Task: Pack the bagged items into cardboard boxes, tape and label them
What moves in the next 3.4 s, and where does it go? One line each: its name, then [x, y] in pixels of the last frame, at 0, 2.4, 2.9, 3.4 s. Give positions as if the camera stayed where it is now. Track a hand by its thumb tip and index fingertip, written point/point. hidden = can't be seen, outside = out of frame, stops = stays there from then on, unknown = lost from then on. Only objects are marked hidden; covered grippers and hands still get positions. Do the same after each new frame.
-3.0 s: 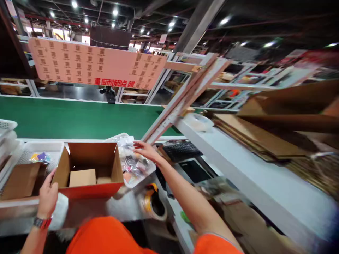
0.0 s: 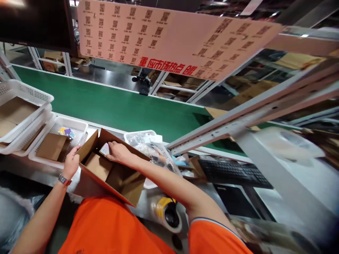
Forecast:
open cardboard box: [111, 169] [122, 172] stops
bunch of clear-bagged items: [157, 157] [172, 168] [155, 167] [153, 169]
left hand: [79, 155]/[83, 147] [161, 166]/[157, 148] [150, 170]/[143, 155] [152, 151]/[145, 143]

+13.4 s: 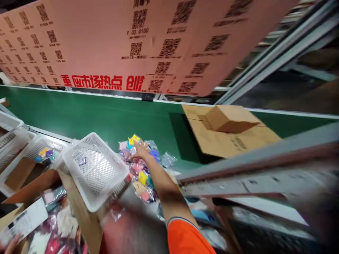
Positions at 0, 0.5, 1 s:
right hand: [128, 160]/[134, 142] [126, 163]/[126, 157] [118, 160]/[122, 154]

